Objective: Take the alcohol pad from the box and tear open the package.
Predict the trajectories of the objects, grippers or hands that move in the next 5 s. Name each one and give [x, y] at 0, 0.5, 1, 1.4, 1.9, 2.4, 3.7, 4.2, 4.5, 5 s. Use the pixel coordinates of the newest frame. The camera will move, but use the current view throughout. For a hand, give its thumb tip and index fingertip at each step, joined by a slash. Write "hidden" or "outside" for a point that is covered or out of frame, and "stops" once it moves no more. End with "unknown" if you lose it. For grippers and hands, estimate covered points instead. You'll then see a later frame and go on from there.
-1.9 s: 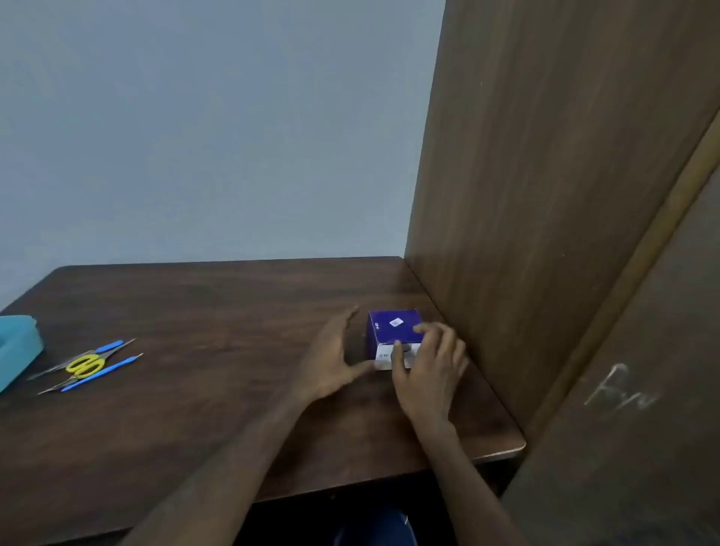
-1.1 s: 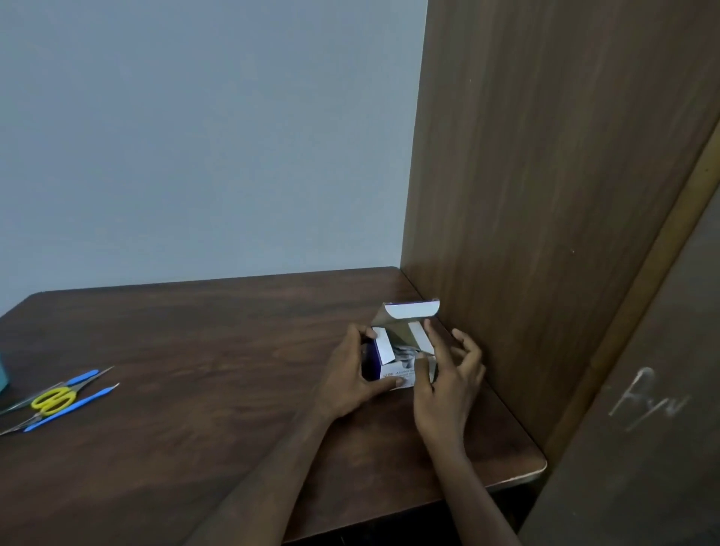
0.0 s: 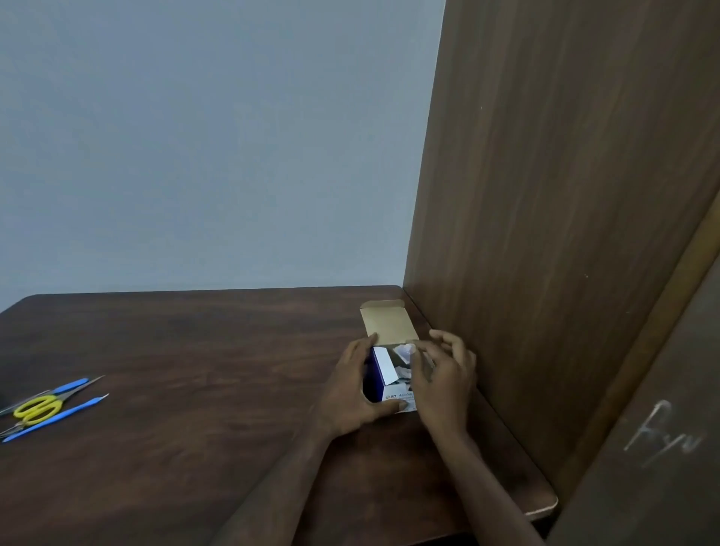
small white printed packet: [405, 352] [468, 357] [454, 358] [455, 354] [358, 376] [225, 340] [234, 343] [235, 344] [229, 344] [227, 339]
left hand: [408, 406]/[378, 334] [407, 408]/[360, 316] [395, 370]/[394, 342] [400, 381]/[393, 340] [300, 350]/[305, 344] [211, 332]/[222, 330] [235, 346]/[235, 345] [236, 347]/[236, 346] [236, 342]/[238, 338] [232, 340]/[233, 341]
right hand: [417, 352]/[413, 345] [482, 362]/[472, 356] [449, 365]/[452, 352] [458, 359]/[459, 348] [377, 376]/[379, 369] [242, 343]/[245, 329] [247, 345]/[250, 339] [242, 345]/[248, 342] [235, 339]/[251, 344] [244, 341]/[254, 333]

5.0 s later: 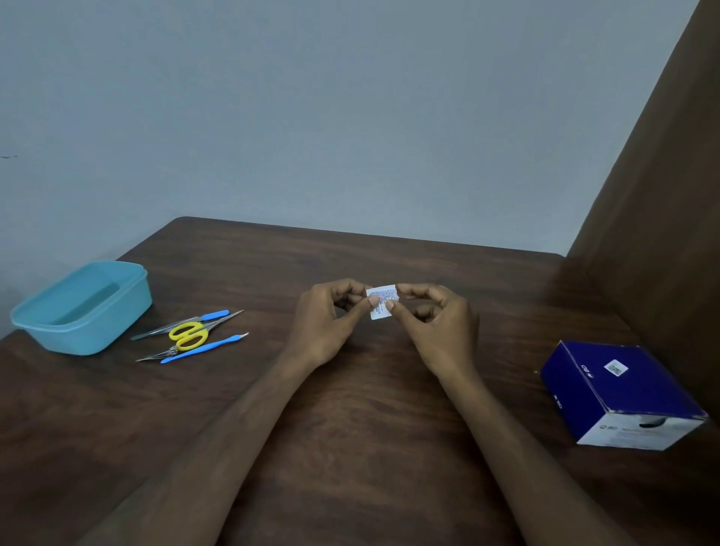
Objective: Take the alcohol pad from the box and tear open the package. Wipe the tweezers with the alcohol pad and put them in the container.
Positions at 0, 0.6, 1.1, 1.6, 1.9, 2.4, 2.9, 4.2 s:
small white printed packet: [381, 301] [381, 304] [379, 304] [442, 324] [435, 335] [451, 334] [467, 333] [467, 333]
white alcohol pad: hidden hidden [416, 292] [472, 284] [446, 302] [460, 309] [371, 327] [284, 310]
thin blue tweezer tool with metal tips: [205, 348] [205, 348] [205, 348] [205, 348] [205, 348] [205, 348] [205, 348] [224, 333]
left hand: [375, 298]/[376, 299] [374, 300]/[373, 300] [372, 298]/[369, 297] [435, 314]/[427, 303] [431, 320]/[419, 316] [411, 319]/[409, 317] [263, 331]/[266, 320] [209, 333]/[212, 334]
right hand: [388, 301]/[400, 294] [389, 308]/[394, 299] [411, 297]/[417, 304] [467, 285]/[473, 282] [443, 300]/[443, 299] [459, 306]/[459, 305] [376, 325]/[370, 320] [287, 308]/[283, 305]

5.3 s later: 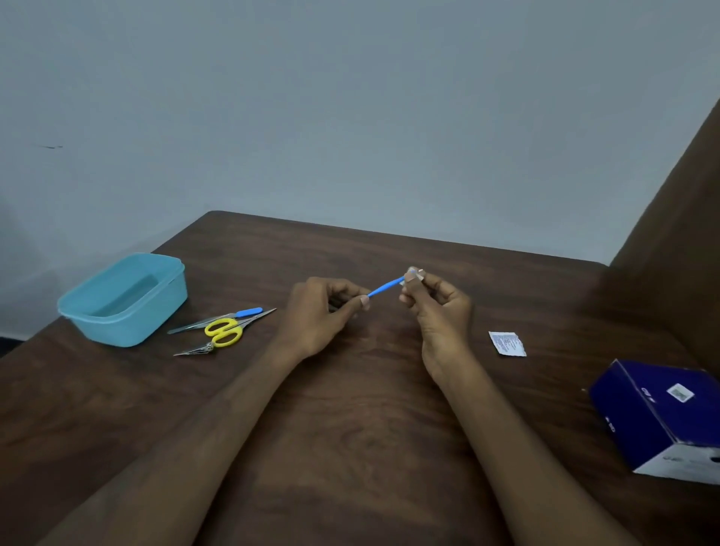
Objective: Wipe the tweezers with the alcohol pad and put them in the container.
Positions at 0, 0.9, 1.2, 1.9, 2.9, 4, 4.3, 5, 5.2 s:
white alcohol pad: [414, 275] [387, 289] [399, 280] [406, 276] [394, 280] [406, 277] [401, 281] [396, 285] [395, 285]
left hand: [364, 299]/[366, 299] [373, 314]/[370, 326] [373, 310]/[368, 327] [374, 313]/[371, 326] [374, 310]/[366, 329] [372, 309]/[368, 324] [372, 313]/[367, 323] [373, 318]/[365, 325] [372, 321]/[360, 328]
right hand: [405, 277]/[409, 275] [385, 292]/[389, 287] [396, 281]/[389, 290] [406, 277]/[393, 288] [392, 293]/[387, 285] [395, 283]/[400, 280] [392, 286]/[398, 285] stops

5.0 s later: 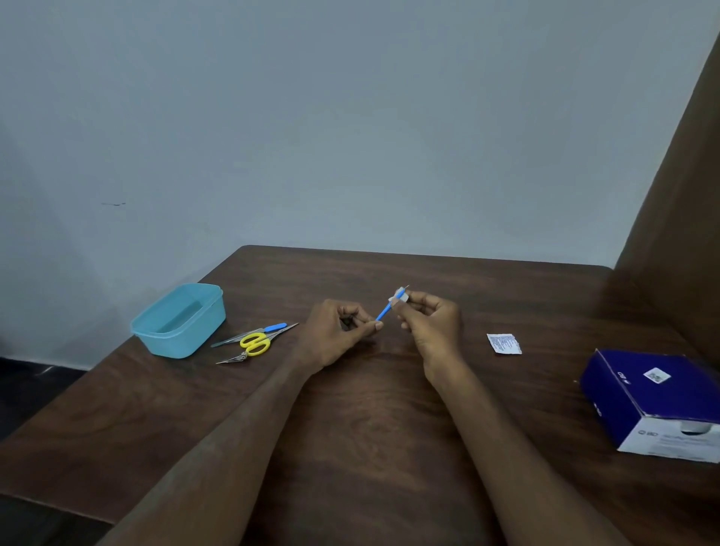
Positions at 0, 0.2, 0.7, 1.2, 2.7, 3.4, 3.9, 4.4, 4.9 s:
white alcohol pad: [398, 296] [396, 296] [410, 296] [403, 293] [382, 306] [388, 304] [400, 293] [387, 306] [403, 301]
right hand: [393, 301]/[399, 298] [390, 299]/[396, 299] [392, 305]/[405, 296] [392, 304]/[396, 300] [379, 307]/[387, 307] [380, 313]/[391, 299] [394, 299]/[412, 285] [385, 303]/[393, 309] [401, 299]/[406, 296]

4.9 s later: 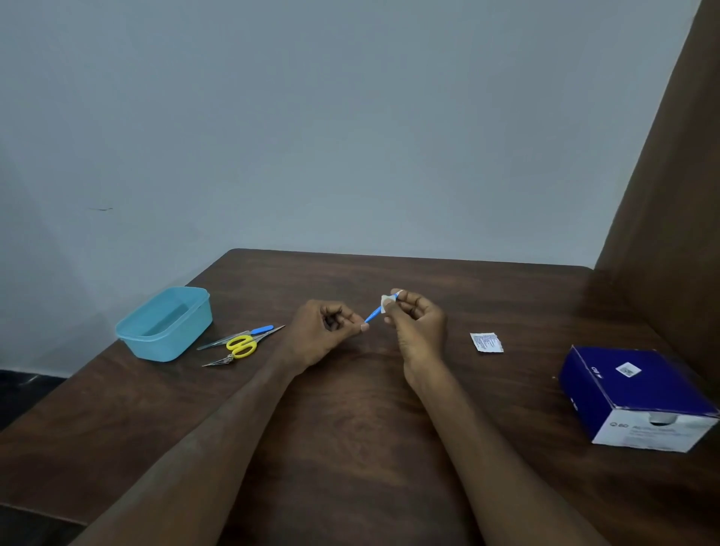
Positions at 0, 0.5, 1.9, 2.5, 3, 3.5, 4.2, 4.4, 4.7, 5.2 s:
white alcohol pad: [388, 302] [396, 294] [395, 294] [401, 288] [370, 303] [388, 296] [386, 295] [399, 290] [392, 293] [394, 287]
right hand: [386, 300]/[392, 297] [396, 293]/[389, 303] [373, 308]/[392, 295] [392, 289]/[392, 297] [368, 311]/[362, 313] [383, 296]/[384, 304] [382, 294]/[391, 295] [395, 288]/[389, 301] [388, 295]/[391, 301] [388, 292]/[385, 298]

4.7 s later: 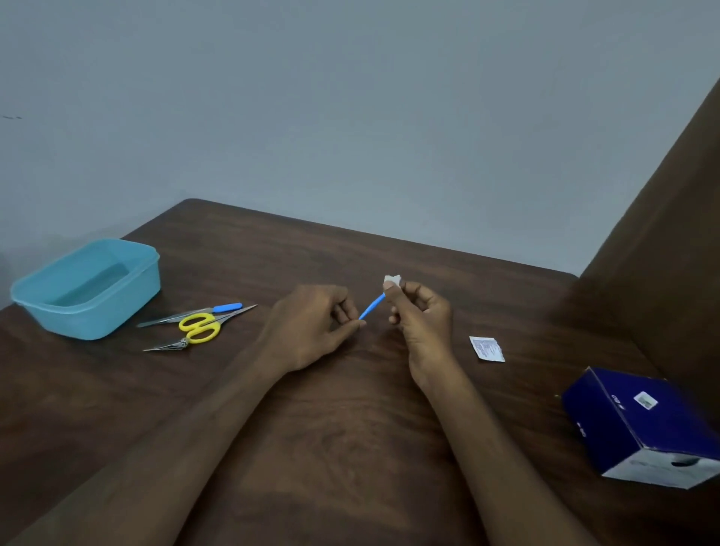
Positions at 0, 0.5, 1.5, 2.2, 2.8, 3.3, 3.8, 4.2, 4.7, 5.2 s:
white alcohol pad: [391, 281] [396, 275] [408, 269] [401, 272] [371, 290] [380, 286] [387, 288] [371, 294] [365, 301] [380, 287]
thin blue tweezer tool with metal tips: [371, 307] [372, 298] [379, 295] [373, 299] [372, 291] [370, 302] [375, 303] [367, 304] [364, 299] [382, 293]
left hand: [361, 323]/[350, 321] [360, 309]/[349, 306] [361, 308]/[362, 311] [363, 317]/[353, 312] [360, 310]/[354, 311] [355, 312]/[356, 314] [359, 318]/[359, 324] [359, 327]/[348, 328] [347, 271]/[347, 276] [354, 277]/[353, 283]
right hand: [387, 283]/[389, 291] [389, 280]/[382, 286] [401, 273]/[389, 276] [396, 276]/[385, 277] [369, 295]/[366, 289] [377, 290]/[374, 295] [383, 290]/[375, 288] [365, 298]/[362, 294] [362, 300]/[357, 314] [377, 288]/[371, 295]

